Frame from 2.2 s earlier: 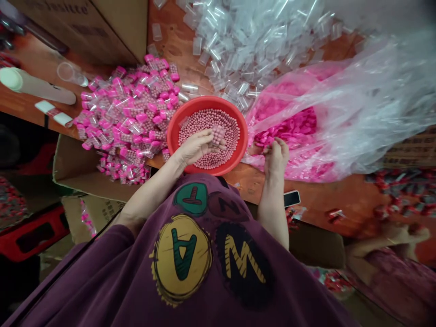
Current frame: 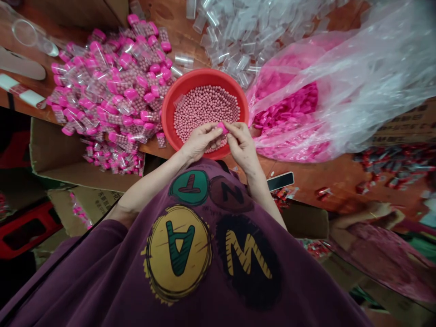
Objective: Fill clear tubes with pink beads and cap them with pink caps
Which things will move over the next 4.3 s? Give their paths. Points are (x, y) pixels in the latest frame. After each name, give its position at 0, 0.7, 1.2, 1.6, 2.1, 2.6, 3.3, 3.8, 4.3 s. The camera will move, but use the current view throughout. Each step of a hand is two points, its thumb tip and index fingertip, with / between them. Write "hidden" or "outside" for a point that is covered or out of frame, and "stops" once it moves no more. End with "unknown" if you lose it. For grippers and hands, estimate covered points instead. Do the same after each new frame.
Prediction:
clear plastic tube: hidden hidden hidden hidden (202, 115) (213, 122) (216, 135) (192, 116) (201, 118)
left hand: (229, 126)/(224, 130) (228, 128)/(224, 132) (218, 129)/(216, 135) unknown
right hand: (225, 132)/(221, 123) (211, 142)/(216, 123) (207, 141)/(210, 130) (181, 113)/(184, 99) (200, 128)/(201, 112) (216, 123)/(216, 121) (215, 125)/(215, 127) unknown

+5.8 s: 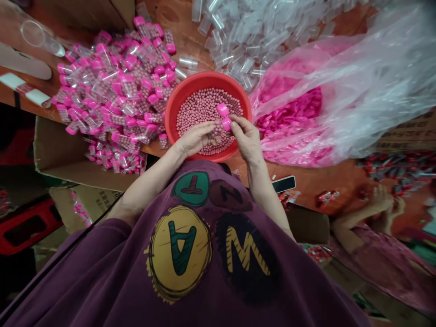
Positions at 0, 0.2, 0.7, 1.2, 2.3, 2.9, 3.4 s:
pink cap: (225, 117) (224, 117) (224, 117) (223, 121) (218, 125) (215, 124) (217, 126)
right hand: (231, 123)/(226, 115) (230, 124)/(226, 115) (227, 125)/(226, 117) (225, 129)/(223, 125) (215, 139)/(215, 130) (208, 142)/(216, 121) (209, 146)/(217, 125)

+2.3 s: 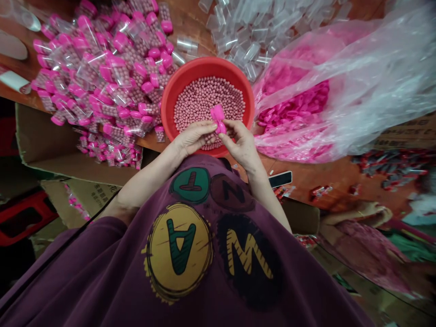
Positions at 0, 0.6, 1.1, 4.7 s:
left hand: (221, 125)/(220, 128) (217, 119)/(219, 119) (223, 126)/(224, 126) (216, 90)/(216, 70)
right hand: (216, 135)/(216, 124) (208, 137)/(217, 114) (208, 141)/(218, 118) (221, 106)/(230, 90)

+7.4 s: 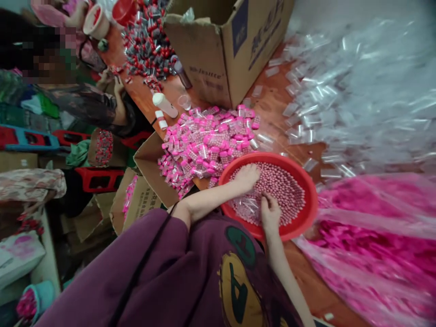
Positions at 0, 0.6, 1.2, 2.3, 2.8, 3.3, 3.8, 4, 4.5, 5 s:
clear plastic tube: (258, 184) (268, 186) (266, 203) (256, 203) (270, 216) (277, 209) (272, 202) (275, 207) (272, 214) (269, 215)
pink cap: hidden hidden hidden hidden hidden (298, 219) (277, 216) (291, 217) (286, 214) (283, 213)
left hand: (255, 175)/(257, 175) (268, 191)/(277, 186) (274, 194)/(280, 205) (272, 196)/(257, 204) (285, 214)/(284, 215) (284, 225)/(283, 211) (276, 214)/(275, 204) (275, 218)/(279, 208) (287, 218)/(282, 217) (286, 216)/(279, 217)
right hand: (263, 198)/(261, 194) (263, 210)/(259, 205) (339, 239)/(331, 234) (311, 227)/(307, 221) (307, 229)/(306, 230) (300, 217)/(308, 212) (277, 216)/(277, 218) (290, 218)/(290, 212) (288, 216)/(284, 212) (285, 214)/(280, 213)

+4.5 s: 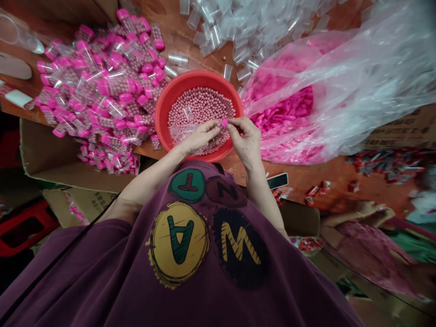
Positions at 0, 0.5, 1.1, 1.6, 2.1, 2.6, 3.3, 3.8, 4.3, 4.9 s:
clear plastic tube: (216, 131) (214, 134) (210, 128) (210, 136) (205, 135) (153, 111) hidden hidden hidden hidden
pink cap: (225, 123) (222, 123) (213, 118) (212, 124) (206, 126) (159, 102) hidden hidden hidden hidden
clear plastic tube: hidden hidden hidden hidden hidden hidden (203, 118) (192, 111) (212, 123) (206, 120)
left hand: (227, 126)/(224, 129) (226, 125)/(222, 130) (220, 116)/(215, 125) (219, 124)/(213, 133) (210, 125)/(208, 131) (161, 103)/(160, 108) (202, 121)/(201, 113) (195, 115)/(197, 110) (216, 126)/(217, 120) (211, 111)/(213, 114)
right hand: (226, 122)/(223, 122) (223, 123)/(220, 125) (218, 127)/(214, 116) (201, 140)/(208, 120) (199, 136)/(203, 121) (183, 125)/(191, 106) (202, 124)/(205, 116) (241, 128)/(237, 126) (249, 133)/(253, 134) (238, 120)/(240, 118)

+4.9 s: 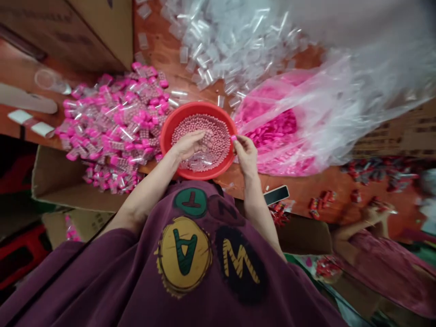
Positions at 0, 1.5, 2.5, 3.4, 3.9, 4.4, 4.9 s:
clear plastic tube: (204, 140) (201, 152) (204, 158) hidden hidden hidden hidden
pink cap: (234, 138) (205, 143) (206, 148) hidden hidden hidden hidden
clear plastic tube: hidden hidden hidden (204, 153) (200, 140) (215, 145) (218, 142)
pink cap: hidden hidden hidden hidden hidden (249, 147) (242, 141)
left hand: (208, 133)/(209, 135) (206, 143)/(206, 145) (210, 146)/(208, 154) unknown
right hand: (232, 139)/(233, 137) (207, 145)/(203, 141) (197, 161)/(203, 145) (203, 151)/(203, 146) (226, 145)/(224, 145) (246, 146)/(247, 143) (239, 146)/(238, 142)

